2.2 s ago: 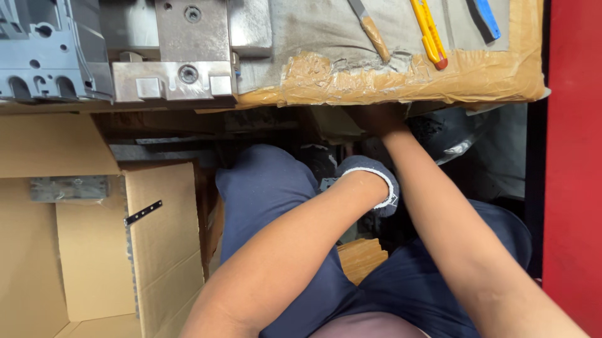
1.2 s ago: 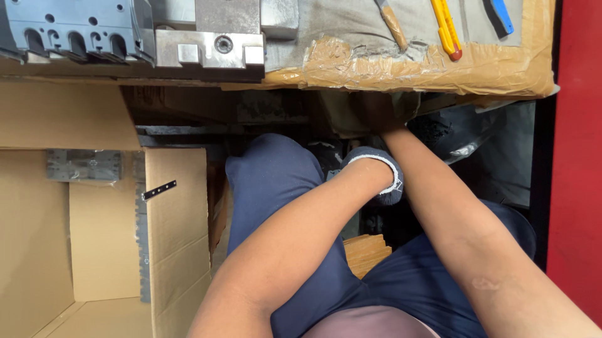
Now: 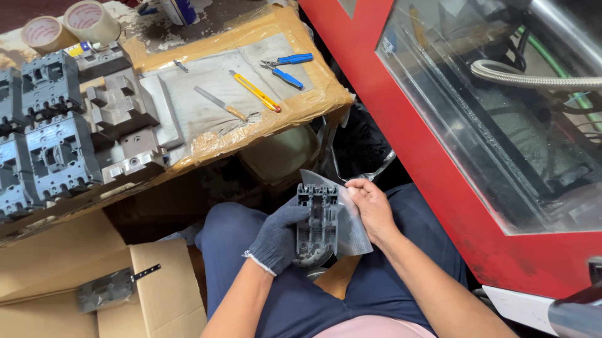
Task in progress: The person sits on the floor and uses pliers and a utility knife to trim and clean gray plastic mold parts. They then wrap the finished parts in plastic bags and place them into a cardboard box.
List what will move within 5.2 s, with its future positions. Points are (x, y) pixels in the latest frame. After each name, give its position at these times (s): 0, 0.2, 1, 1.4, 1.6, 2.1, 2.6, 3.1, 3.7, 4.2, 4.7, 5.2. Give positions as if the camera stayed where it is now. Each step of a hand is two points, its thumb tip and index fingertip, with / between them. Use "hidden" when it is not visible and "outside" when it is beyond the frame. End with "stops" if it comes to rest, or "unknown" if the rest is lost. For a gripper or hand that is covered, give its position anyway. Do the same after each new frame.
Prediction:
gray plastic molded part: (316, 222) (313, 213) (309, 213) (301, 196) (289, 193) (304, 197) (331, 231) (330, 227) (318, 208) (309, 195) (307, 199) (313, 199)
clear plastic bag: (344, 218) (335, 210) (326, 199) (333, 198) (333, 198) (330, 197) (359, 181) (360, 176) (359, 173) (347, 176) (326, 188) (323, 187)
left hand: (307, 209)/(320, 196) (307, 205)/(317, 191) (302, 204)/(312, 190) (289, 188)/(298, 181) (278, 188)/(283, 178) (293, 191)/(296, 183) (314, 225)/(321, 215) (314, 221)/(320, 216) (299, 206)/(306, 202) (299, 199)/(302, 186) (300, 201)/(298, 172) (318, 205)/(305, 178)
right hand: (351, 189)/(346, 187) (351, 187)/(339, 191) (333, 207)/(327, 209) (333, 194)/(333, 211) (345, 188)/(331, 195) (338, 191)/(329, 200) (369, 176)/(361, 186) (376, 172)/(365, 176) (376, 168)/(366, 173) (352, 178)/(341, 179) (340, 186)/(322, 198) (329, 205)/(339, 189)

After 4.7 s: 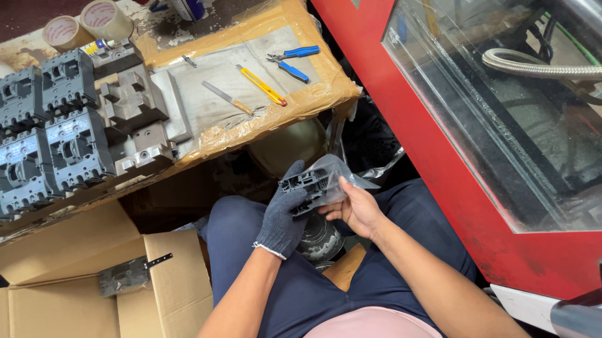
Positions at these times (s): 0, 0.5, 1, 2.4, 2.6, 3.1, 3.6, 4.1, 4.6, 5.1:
gray plastic molded part: (310, 191) (316, 191) (329, 194) (332, 212) (327, 195) (224, 218) (116, 327) (101, 307) (114, 310) (114, 310)
clear plastic bag: (329, 180) (327, 179) (332, 188) (333, 213) (327, 195) (223, 218) (119, 327) (104, 306) (111, 310) (111, 310)
left hand: (301, 193)/(301, 164) (320, 197)/(309, 170) (326, 193)/(310, 173) (315, 196)/(322, 176) (326, 206)/(316, 176) (198, 240)/(197, 231) (112, 334)/(118, 330) (93, 320)/(96, 326) (124, 234)/(110, 218) (348, 240)/(345, 230)
right hand: (345, 179)/(326, 190) (332, 198)/(343, 182) (341, 188)/(345, 196) (336, 210)/(316, 212) (312, 213)/(329, 191) (312, 225)/(307, 209) (320, 226)/(318, 219) (326, 222)/(324, 213) (328, 183)/(328, 175) (334, 198)/(334, 191)

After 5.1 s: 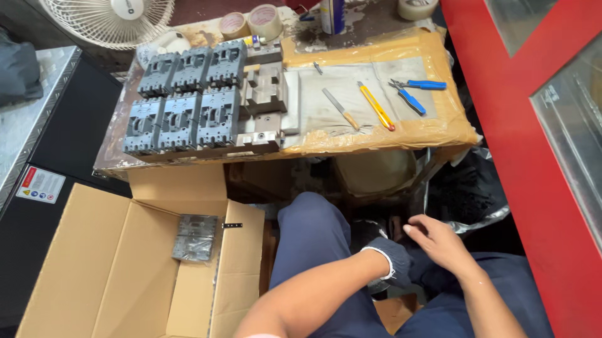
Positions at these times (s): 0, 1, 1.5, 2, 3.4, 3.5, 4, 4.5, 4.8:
right hand: (407, 229)/(409, 223) (397, 234)/(401, 225) stops

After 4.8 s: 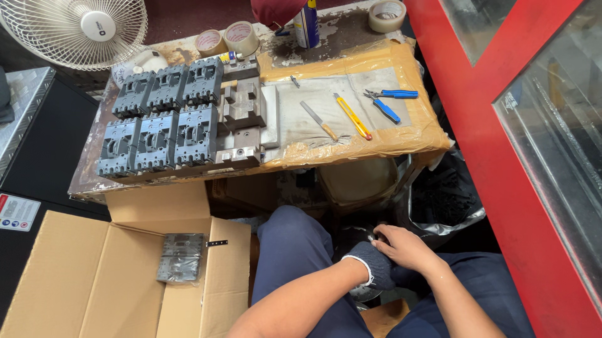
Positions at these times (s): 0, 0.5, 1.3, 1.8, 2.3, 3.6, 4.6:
red sliding machine door with windows: (517, 127) (517, 127) (517, 127) (517, 127) (517, 127) outside outside
left hand: (390, 279)/(388, 271) (388, 280)/(387, 272) (394, 284)/(399, 273) (390, 289)/(391, 279) outside outside outside
right hand: (373, 243)/(376, 233) (373, 245)/(374, 234) (381, 247)/(385, 238) (374, 247)/(376, 239) (482, 303)/(454, 281) outside outside

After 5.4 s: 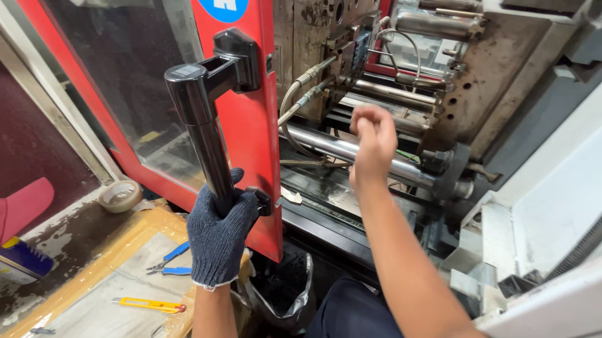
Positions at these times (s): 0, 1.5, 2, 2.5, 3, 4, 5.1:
red sliding machine door with windows: (179, 108) (182, 135) (276, 244) (301, 300) stops
gray plastic molded part: hidden (318, 243) outside outside outside outside outside
blue-handled cutting pliers: (172, 262) (172, 262) (172, 262) (172, 262) (172, 262) outside outside
left hand: (252, 198)/(242, 176) (229, 201)/(223, 187) (351, 331)/(322, 278) outside outside outside outside
right hand: (362, 123)/(362, 112) (329, 252)/(326, 234) outside outside outside outside outside

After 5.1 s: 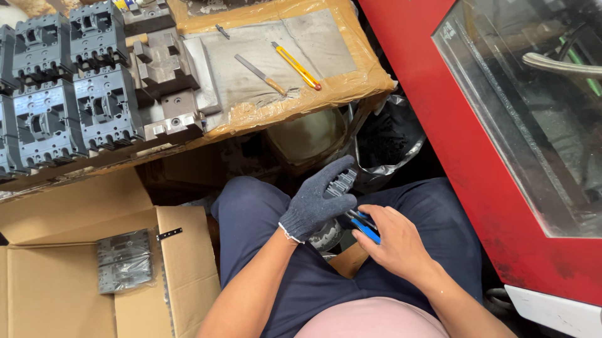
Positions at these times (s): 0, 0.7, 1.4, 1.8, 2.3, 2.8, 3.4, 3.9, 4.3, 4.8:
gray plastic molded part: (339, 188) (373, 236) (336, 187) (339, 175) (353, 183) (315, 163) (318, 171) (326, 175) (278, 133) (279, 71)
blue-handled cutting pliers: (362, 224) (383, 184) (372, 218) (371, 220) (379, 221) (379, 180) (314, 59) (325, 39) stops
metal file with tan handle: (261, 74) (261, 74) (261, 74) (261, 74) (261, 74) (261, 74) (261, 74) (261, 70) (333, 97) (313, 124)
left hand: (351, 201)/(347, 159) (376, 204)/(387, 200) (335, 180)/(352, 166) (348, 193)/(348, 163) (357, 191)/(356, 167) (316, 154)/(314, 136) (328, 174)/(309, 149) (333, 170)/(329, 153) (286, 128)/(286, 111) (289, 79)/(289, 60)
right hand: (357, 234)/(362, 208) (390, 195)/(385, 181) (365, 233)/(371, 206) (366, 232)/(372, 206) (385, 226)/(373, 211) (377, 179)/(371, 173) (296, 83)/(304, 71) (272, 80)/(273, 70) (338, 113)/(329, 109) (318, 126)/(313, 138)

